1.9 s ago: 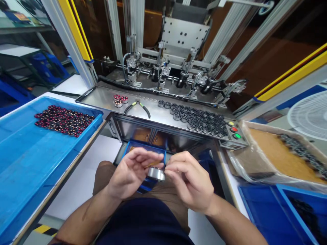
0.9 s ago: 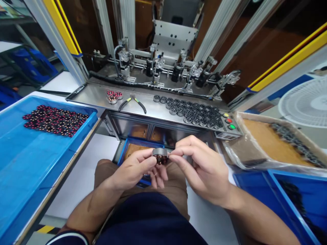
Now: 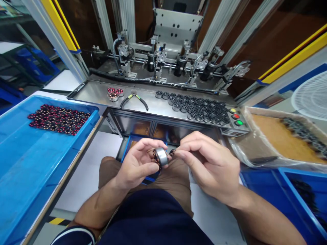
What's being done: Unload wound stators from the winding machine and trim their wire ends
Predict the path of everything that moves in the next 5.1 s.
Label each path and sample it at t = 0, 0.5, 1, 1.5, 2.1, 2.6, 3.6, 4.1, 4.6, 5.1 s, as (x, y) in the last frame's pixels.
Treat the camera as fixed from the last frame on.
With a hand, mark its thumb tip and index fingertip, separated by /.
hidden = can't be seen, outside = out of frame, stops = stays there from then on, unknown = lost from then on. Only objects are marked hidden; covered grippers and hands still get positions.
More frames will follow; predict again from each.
copper-wound stator: (161, 157) (162, 153) (164, 157) (157, 149) (170, 161) (162, 158) (157, 164) (152, 164) (135, 167) (97, 165)
left hand: (158, 167)/(157, 147) (160, 159)/(170, 146) (165, 167)/(163, 151) (157, 161)/(154, 146) (167, 177)/(166, 150) (158, 158)/(164, 148) (158, 171)/(162, 155) (154, 171)/(158, 157) (137, 173)/(138, 157) (103, 175)/(84, 166)
right hand: (178, 149)/(178, 157) (180, 147)/(179, 155) (179, 148)/(177, 155) (163, 158)/(163, 169) (167, 169)/(172, 153) (168, 173)/(173, 163) (176, 181)/(166, 174) (177, 180)/(179, 168) (160, 167)/(154, 170) (136, 98)/(139, 96)

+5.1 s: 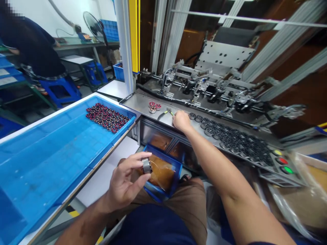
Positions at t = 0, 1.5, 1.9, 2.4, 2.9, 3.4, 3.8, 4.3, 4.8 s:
copper-wound stator: (146, 166) (178, 175) (178, 177) (180, 181) (181, 187) (183, 190) (180, 186) (178, 183) (182, 183)
green and black wire cutters: (168, 113) (190, 203) (190, 205) (192, 205) (192, 208) (192, 203) (191, 187) (206, 203) (202, 215)
left hand: (146, 177)/(142, 164) (176, 185)/(183, 176) (176, 187)/(183, 178) (176, 193)/(186, 186) (176, 195)/(184, 178) (180, 200)/(186, 183) (180, 199)/(184, 186) (173, 187)/(184, 179) (173, 186)/(192, 181)
right hand: (171, 116)/(174, 115) (188, 220)/(184, 188) (189, 218)/(185, 190) (191, 222)/(188, 189) (190, 222)/(189, 189) (189, 216)/(188, 187) (188, 201)/(185, 177) (205, 223)/(199, 193) outside/(202, 204)

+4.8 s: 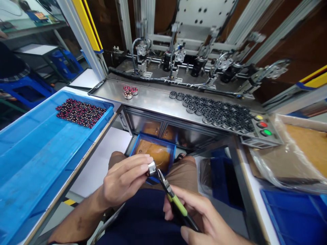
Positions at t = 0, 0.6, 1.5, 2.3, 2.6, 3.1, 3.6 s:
copper-wound stator: (151, 168) (149, 168) (151, 168) (119, 162) (59, 166) (46, 123) (56, 113)
green and black wire cutters: (173, 196) (170, 195) (172, 184) (168, 154) (153, 92) stops
left hand: (146, 172)/(154, 165) (143, 173)/(146, 165) (145, 172)/(150, 165) (121, 169)/(117, 158) (53, 170)/(58, 159) (47, 117)/(45, 117) (58, 110)/(53, 109)
right hand: (184, 230)/(171, 185) (183, 229)/(169, 185) (174, 202)/(160, 181) (169, 166)/(163, 145) (154, 99)/(156, 88) (149, 96)/(154, 93) (149, 96)/(154, 92)

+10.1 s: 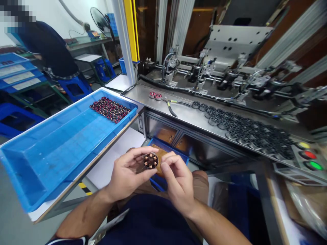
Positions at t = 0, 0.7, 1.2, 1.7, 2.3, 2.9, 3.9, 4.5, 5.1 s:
copper-wound stator: (150, 161) (149, 167) (150, 168) (144, 163) (143, 164) (145, 169) (151, 172) (155, 164) (154, 165)
left hand: (155, 170)/(154, 151) (153, 174)/(153, 156) (155, 176)/(155, 158) (152, 172)/(149, 152) (150, 173)/(148, 153) (153, 178)/(151, 156) (160, 187)/(151, 162) (151, 182)/(158, 160) (133, 185)/(141, 167)
right hand: (164, 163)/(163, 169) (164, 161)/(161, 165) (162, 158)/(161, 166) (158, 163)/(159, 171) (163, 167)/(158, 166) (160, 182)/(156, 181) (165, 180)/(159, 177) (167, 165)/(162, 168) (168, 161)/(164, 168)

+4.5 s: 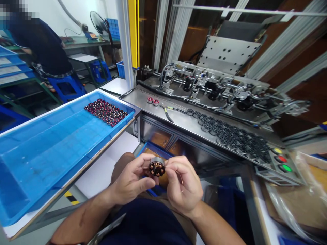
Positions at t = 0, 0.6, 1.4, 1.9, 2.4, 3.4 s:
copper-wound stator: (157, 167) (157, 168) (157, 170) (159, 172) (157, 169) (149, 166)
left hand: (154, 184)/(160, 163) (139, 187)/(144, 170) (140, 180)/(144, 165) (156, 179)/(158, 169) (152, 193)/(147, 165) (134, 171)/(135, 158)
right hand: (169, 168)/(165, 170) (170, 164)/(167, 170) (169, 166)/(167, 171) (167, 178)/(167, 168) (170, 168)/(166, 171) (164, 158)/(163, 167)

